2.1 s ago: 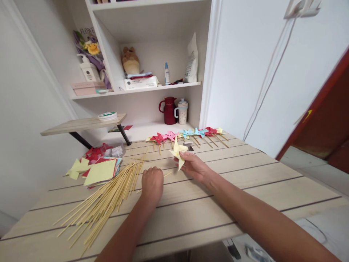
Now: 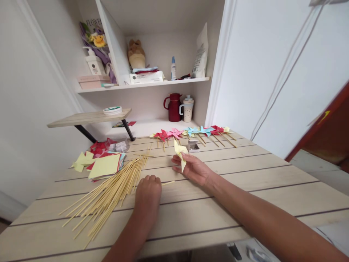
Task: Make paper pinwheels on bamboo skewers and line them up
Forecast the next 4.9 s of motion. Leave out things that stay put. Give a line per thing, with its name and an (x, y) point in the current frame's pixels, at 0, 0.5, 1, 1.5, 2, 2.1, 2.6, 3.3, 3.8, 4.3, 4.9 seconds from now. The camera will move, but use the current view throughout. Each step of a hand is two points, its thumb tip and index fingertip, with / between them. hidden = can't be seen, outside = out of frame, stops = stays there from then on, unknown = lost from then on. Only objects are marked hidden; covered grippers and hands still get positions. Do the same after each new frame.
yellow paper pinwheel: (181, 153) (180, 154) (184, 150) (179, 154) (175, 157) (178, 153) (183, 150) (182, 151) (184, 152) (192, 165) (186, 173)
short bamboo skewer: (162, 183) (163, 181) (165, 178) (166, 175) (166, 180) (167, 180) (169, 175) (169, 176) (161, 159) (165, 157) (171, 163)
left hand: (153, 186)/(158, 188) (157, 180)/(161, 185) (158, 181)/(162, 184) (160, 178)/(163, 181) (163, 179)/(166, 182) (162, 179)/(164, 182) (162, 178)/(164, 181) (165, 179)/(168, 178) (162, 161)/(163, 162) (162, 163)/(166, 162) (163, 169)/(169, 166)
right hand: (180, 154)/(180, 154) (180, 155)/(179, 155) (183, 150)/(182, 150) (179, 155)/(177, 156) (176, 157)/(175, 158) (178, 154)/(177, 154) (182, 150)/(181, 149) (181, 152)/(181, 151) (187, 154)/(188, 158) (192, 160)/(186, 163) (187, 166)/(183, 169)

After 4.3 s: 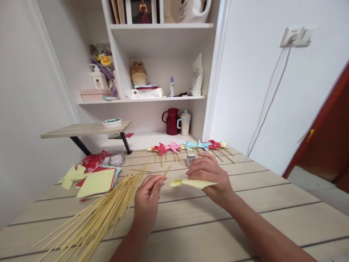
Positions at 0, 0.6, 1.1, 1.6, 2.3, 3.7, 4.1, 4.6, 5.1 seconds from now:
yellow paper pinwheel: (193, 183) (187, 193) (188, 195) stops
short bamboo skewer: (165, 174) (170, 181) (170, 182) (173, 186) (175, 187) (175, 188) (174, 189) (174, 194) (175, 197)
left hand: (161, 180)/(165, 179) (163, 188)/(169, 184) (165, 186)/(170, 185) (166, 190)/(171, 186) (163, 194)/(170, 189) (162, 197)/(171, 192) (160, 198)/(171, 194) (159, 205)/(169, 195) (156, 205)/(171, 198)
right hand: (193, 178)/(187, 181) (188, 184)/(184, 188) (186, 187)/(183, 189) (187, 188)/(183, 190) (187, 186)/(183, 191) (187, 188)/(183, 192) (186, 188)/(183, 193) (181, 191)/(183, 193) (186, 191)/(191, 174)

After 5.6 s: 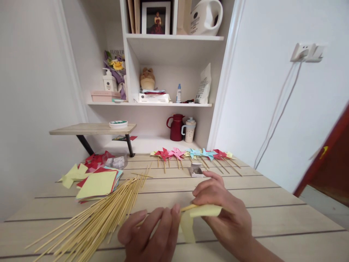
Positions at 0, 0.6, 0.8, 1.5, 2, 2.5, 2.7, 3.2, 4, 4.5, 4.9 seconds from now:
yellow paper pinwheel: (196, 215) (200, 209) (203, 209) (202, 206) (200, 206) (185, 190) (182, 182) (175, 179) (149, 175) (147, 170) (166, 150)
short bamboo skewer: (183, 209) (182, 200) (182, 200) (183, 200) (180, 200) (177, 196) (176, 195) (171, 198) (160, 203) (163, 194) (177, 175)
left hand: (166, 217)/(179, 214) (171, 201)/(179, 198) (169, 202)/(179, 199) (172, 204)/(181, 198) (168, 204)/(176, 196) (176, 198)/(182, 203) (177, 194)/(179, 209) (173, 192)/(175, 208) (158, 188)/(158, 185) (157, 185)/(159, 183) (156, 183)/(160, 183)
right hand: (197, 203)/(195, 207) (213, 204)/(198, 198) (212, 199)/(198, 197) (208, 196)/(200, 193) (207, 195)/(199, 197) (192, 185)/(191, 177) (198, 183)/(201, 161) (197, 172)/(195, 162) (173, 198)/(177, 202) (166, 211)/(169, 208) (178, 187)/(182, 187)

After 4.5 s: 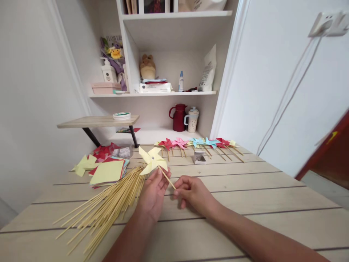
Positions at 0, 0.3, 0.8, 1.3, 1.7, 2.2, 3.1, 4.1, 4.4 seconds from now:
yellow paper pinwheel: (152, 159) (169, 140) (210, 125) (207, 133) (205, 138) (207, 139) (205, 142) stops
short bamboo skewer: (168, 179) (181, 162) (220, 142) (215, 146) (212, 148) (213, 149) (212, 152) stops
left hand: (162, 171)/(164, 169) (161, 170)/(165, 170) (176, 177)/(176, 185) (177, 179)/(178, 189) (178, 180)/(179, 191) (178, 182)/(180, 189) (177, 185)/(180, 191) (157, 177)/(162, 168) (161, 165)/(158, 158)
right hand: (172, 193)/(175, 191) (182, 172)/(186, 173) (219, 148)/(219, 150) unknown

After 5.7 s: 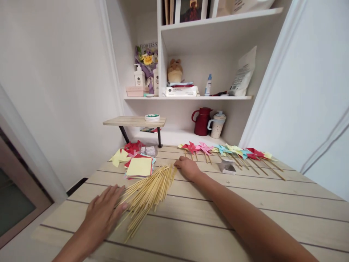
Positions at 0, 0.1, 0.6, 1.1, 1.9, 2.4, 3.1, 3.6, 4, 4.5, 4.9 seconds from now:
short bamboo skewer: (174, 173) (175, 179) (178, 184) (181, 189) (170, 202) (173, 194) stops
yellow paper square with diagonal cuts: (140, 167) (140, 167) (140, 167) (141, 165) (144, 165) (139, 165) (137, 163) (193, 168) (226, 173) (221, 174) (218, 180)
left hand: (121, 203)/(123, 189) (125, 208)/(128, 192) (128, 198)/(131, 190) (141, 171)/(143, 163) (147, 171)/(149, 166) (141, 159)/(144, 160) (138, 155)/(140, 157) (197, 176)/(209, 174) (219, 185)/(223, 174) (192, 162)/(201, 167) (204, 171)/(208, 172)
right hand: (179, 166)/(175, 167) (180, 169)/(176, 170) (171, 182)/(163, 174) (187, 188)/(180, 177) (173, 189)/(167, 183) (191, 185)/(185, 179) (191, 186)/(187, 185) (213, 169)/(195, 175) (230, 166)/(221, 167) (227, 166)/(219, 169) (226, 170)/(215, 175)

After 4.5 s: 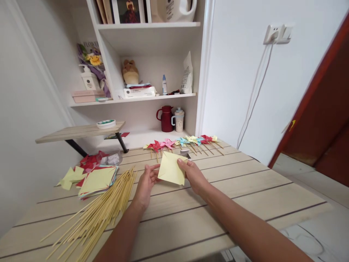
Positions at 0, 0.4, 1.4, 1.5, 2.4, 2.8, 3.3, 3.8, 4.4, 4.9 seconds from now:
yellow paper square with diagonal cuts: (173, 168) (170, 174) (158, 176) (158, 177) (163, 172) (165, 169) (160, 171) (149, 168) (157, 171) (160, 169)
left hand: (147, 165)/(159, 166) (157, 170)/(164, 169) (149, 168)/(149, 169) (149, 168)/(150, 170) (149, 167)/(152, 169) (146, 166)/(156, 167) (161, 170)/(161, 165) (148, 167)/(148, 162) (155, 169)/(158, 164) (158, 170)/(163, 164)
right hand: (176, 159)/(172, 163) (174, 164)/(169, 170) (172, 166)/(168, 173) (169, 172)/(168, 176) (172, 172)/(175, 174) (173, 170)/(177, 171) (168, 174)/(174, 176) (168, 181)/(167, 177) (167, 182)/(161, 181) (166, 177)/(165, 183)

